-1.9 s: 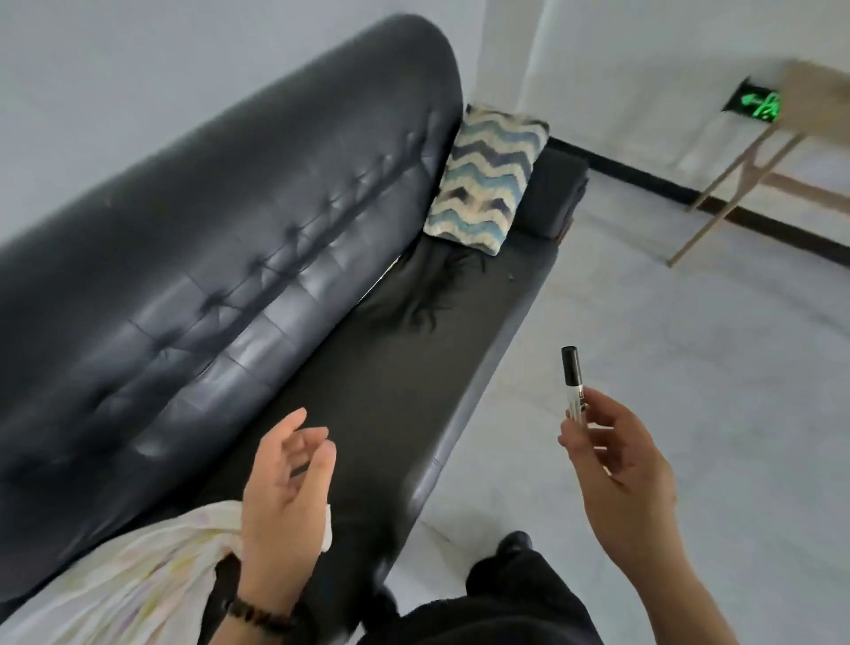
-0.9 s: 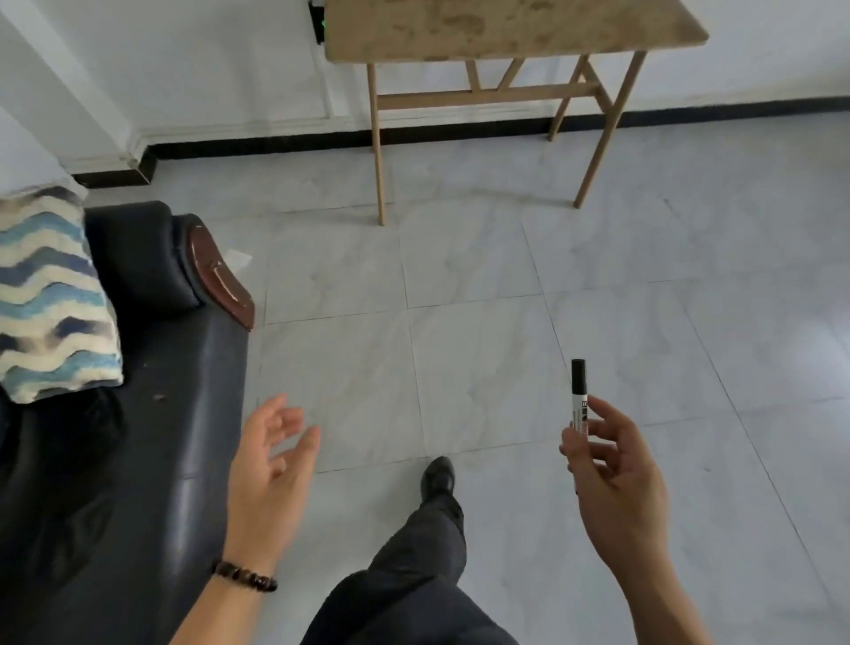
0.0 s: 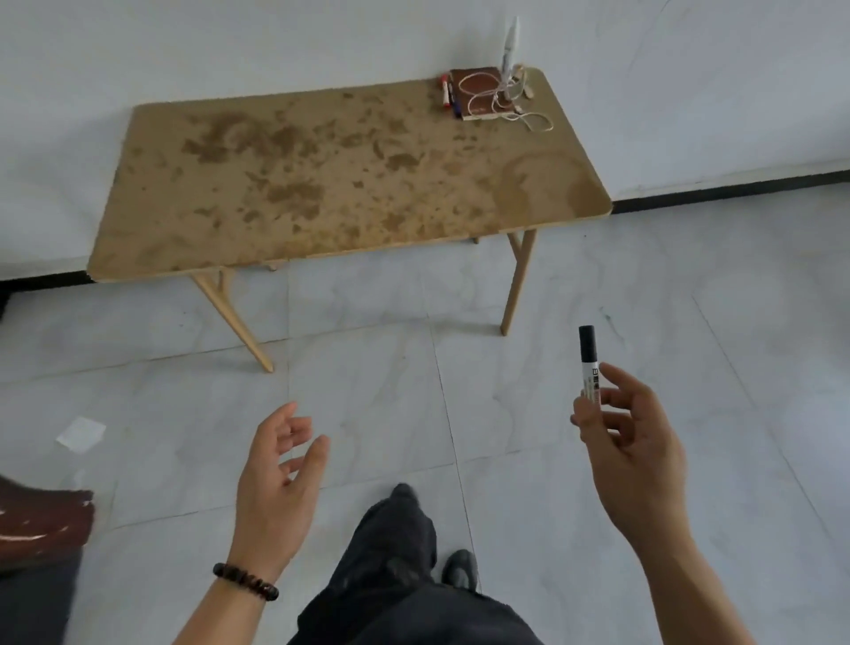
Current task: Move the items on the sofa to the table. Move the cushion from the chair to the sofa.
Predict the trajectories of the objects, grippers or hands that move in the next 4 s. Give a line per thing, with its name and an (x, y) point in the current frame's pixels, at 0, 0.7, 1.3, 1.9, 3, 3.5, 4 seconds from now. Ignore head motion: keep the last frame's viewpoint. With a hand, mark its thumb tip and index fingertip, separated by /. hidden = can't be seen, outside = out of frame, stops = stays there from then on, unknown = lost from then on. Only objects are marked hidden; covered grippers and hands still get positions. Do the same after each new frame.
white marker with black cap: (590, 370) (547, 52) (480, 50) (466, 58) outside hidden hidden
left hand: (324, 439)/(302, 406) (410, 89)/(398, 77) (422, 139)/(408, 138) (414, 128)/(399, 128) (353, 146)/(313, 151) (406, 514)/(354, 578) outside
right hand: (583, 402)/(598, 371) (542, 85)/(553, 68) (482, 64)/(479, 63) (469, 84)/(472, 70) (462, 94)/(455, 74) (353, 288)/(312, 268) outside

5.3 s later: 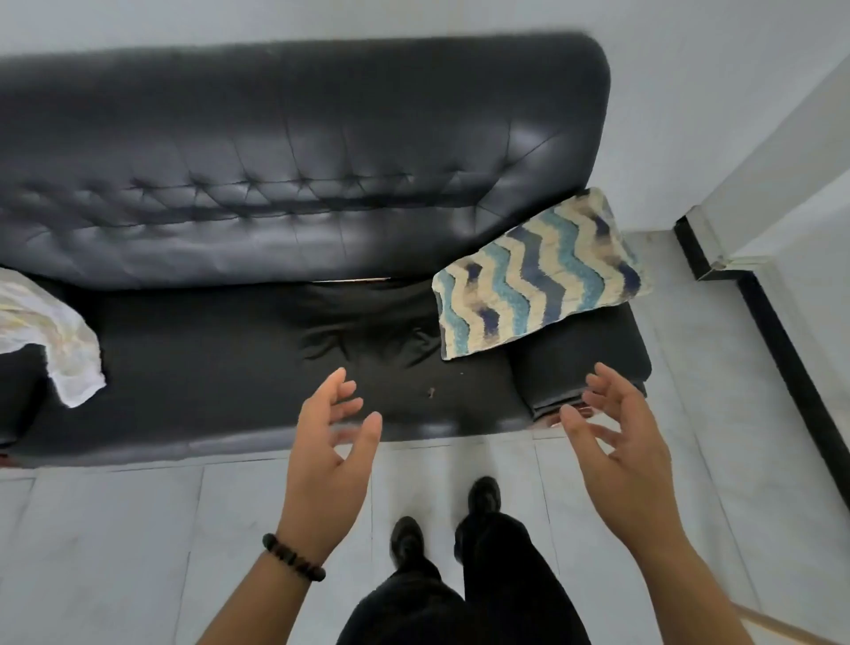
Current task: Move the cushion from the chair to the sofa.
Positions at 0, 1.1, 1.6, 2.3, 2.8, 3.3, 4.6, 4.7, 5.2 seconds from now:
blue and cream zigzag cushion: (538, 277) (540, 276) (461, 267) (368, 277) (371, 285) (379, 278) (366, 263) stops
left hand: (372, 421)/(346, 374) (489, 272)/(469, 267) (402, 260)/(403, 261) (316, 267)/(296, 258) (303, 246)/(302, 235) (314, 250)/(309, 239) outside outside outside
right hand: (565, 413)/(593, 368) (531, 256)/(566, 233) (471, 250)/(492, 256) (394, 279)/(417, 266) (398, 239)/(405, 231) (401, 246)/(408, 239) (254, 508)/(237, 448) (144, 644)/(126, 570) outside

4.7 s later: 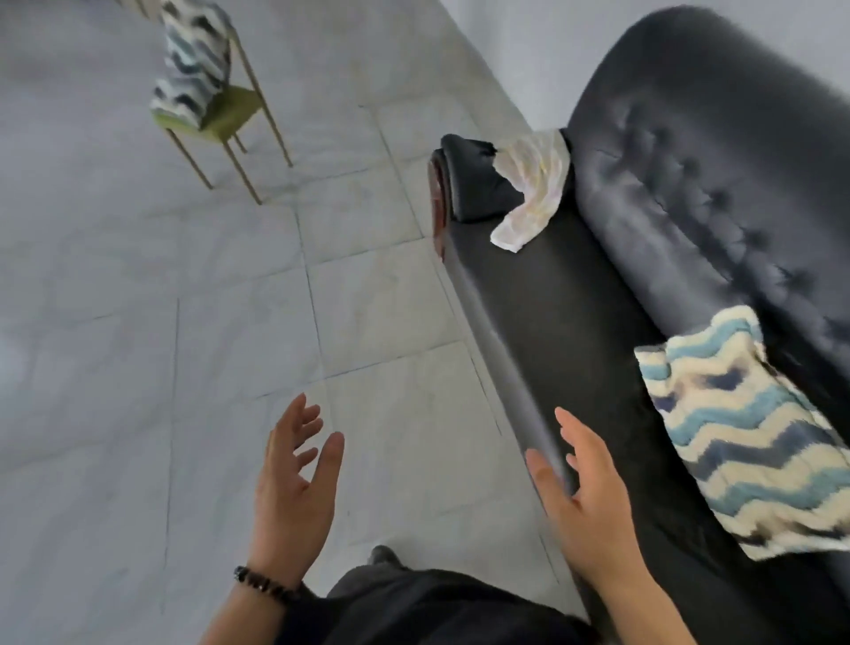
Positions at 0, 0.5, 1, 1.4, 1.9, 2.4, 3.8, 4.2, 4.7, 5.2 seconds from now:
blue and cream zigzag cushion: (193, 61) (193, 61) (193, 61) (193, 61) (193, 61) (193, 61) outside outside outside (285, 40)
left hand: (335, 437)/(306, 395) (94, 339)/(66, 316) (30, 137)/(12, 123) (43, 73)/(30, 65) outside outside outside outside outside outside
right hand: (535, 456)/(557, 408) (234, 294)/(254, 257) (145, 116)/(159, 99) (130, 53)/(141, 40) outside outside outside outside outside/(152, 2) (264, 41)/(267, 55)

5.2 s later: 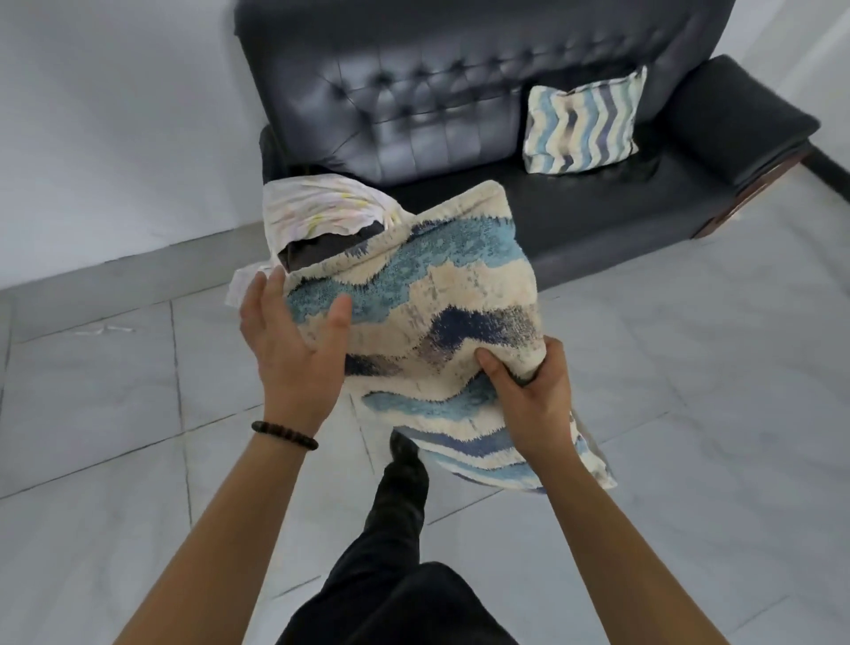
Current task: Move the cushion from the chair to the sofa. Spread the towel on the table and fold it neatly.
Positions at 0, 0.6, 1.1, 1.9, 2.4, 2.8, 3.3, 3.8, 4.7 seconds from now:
blue and cream zigzag cushion: (432, 339) (519, 115) (506, 81) (460, 143) (474, 141) (466, 151) (463, 146) (439, 163) (439, 163)
white towel with pastel stripes: (323, 213) (323, 213) (323, 213) (323, 213) (323, 213) (323, 213) (323, 213) (355, 187) (386, 173)
left hand: (342, 296)/(282, 267) (535, 22)/(513, 34) outside/(460, 9) (436, 153)/(409, 148) (444, 146)/(419, 144) (435, 164)/(421, 171) (413, 181)/(400, 175) (365, 232)/(366, 241) (375, 223)/(370, 225)
right hand: (483, 352)/(518, 342) (538, 109)/(572, 85) (544, 102)/(554, 82) (481, 157)/(496, 136) (486, 155)/(516, 148) (479, 162)/(487, 170) (467, 166)/(481, 165) (394, 232)/(385, 213) (480, 220)/(484, 224)

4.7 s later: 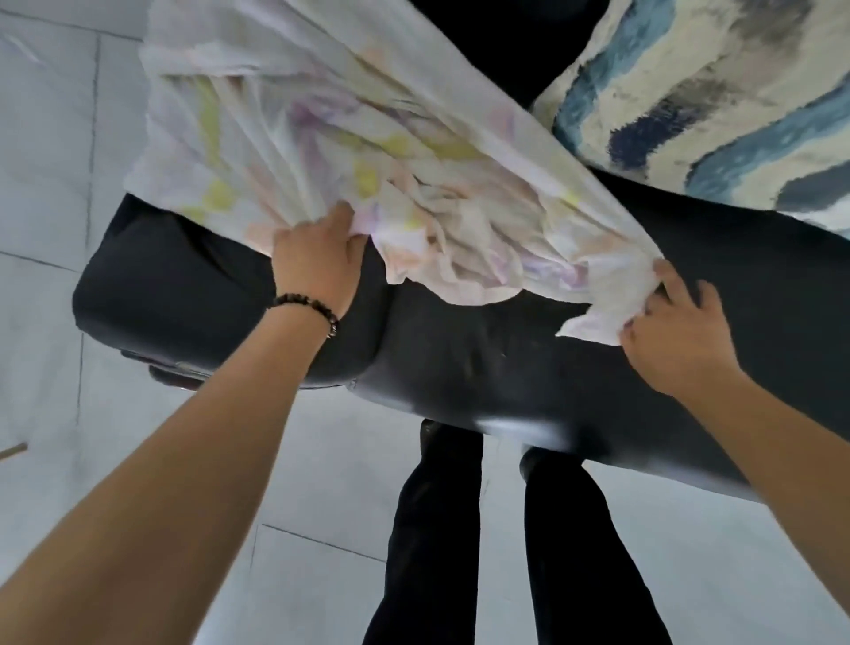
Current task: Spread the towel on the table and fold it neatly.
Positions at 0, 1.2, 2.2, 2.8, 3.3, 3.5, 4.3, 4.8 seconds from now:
white towel with pastel stripes: (379, 166) (409, 224) (802, 311) outside outside outside outside hidden
left hand: (351, 227)/(339, 218) (447, 304)/(435, 301) unknown
right hand: (641, 339)/(645, 343) (508, 408)/(536, 328) unknown

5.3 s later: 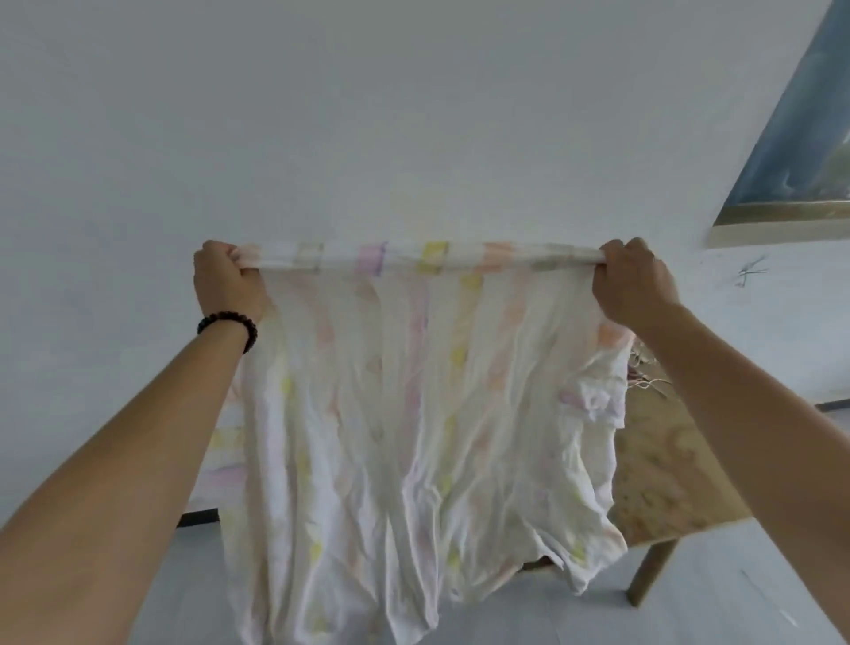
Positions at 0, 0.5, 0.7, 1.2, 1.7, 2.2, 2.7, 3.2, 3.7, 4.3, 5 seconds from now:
white towel with pastel stripes: (418, 419) (438, 475) (441, 470) (426, 354) (405, 199) (405, 343) (425, 457) (422, 456) (435, 451) (471, 431) (516, 445)
left hand: (235, 260)/(237, 258) (326, 418)/(320, 427) (334, 424)/(334, 438) (289, 242)/(277, 239) (210, 81)/(195, 55) (256, 389)/(244, 386) (260, 617)/(242, 600) (346, 597)/(338, 580) (430, 534)/(412, 526) (624, 509)/(596, 497) (651, 514)/(624, 514)
right hand: (608, 261)/(614, 257) (530, 399)/(528, 411) (516, 386)/(513, 395) (509, 230)/(512, 235) (588, 84)/(594, 84) (549, 355)/(559, 352) (541, 553)/(550, 545) (550, 572)/(556, 553) (585, 465)/(597, 452) (607, 450)/(606, 454) (653, 462)/(640, 470)

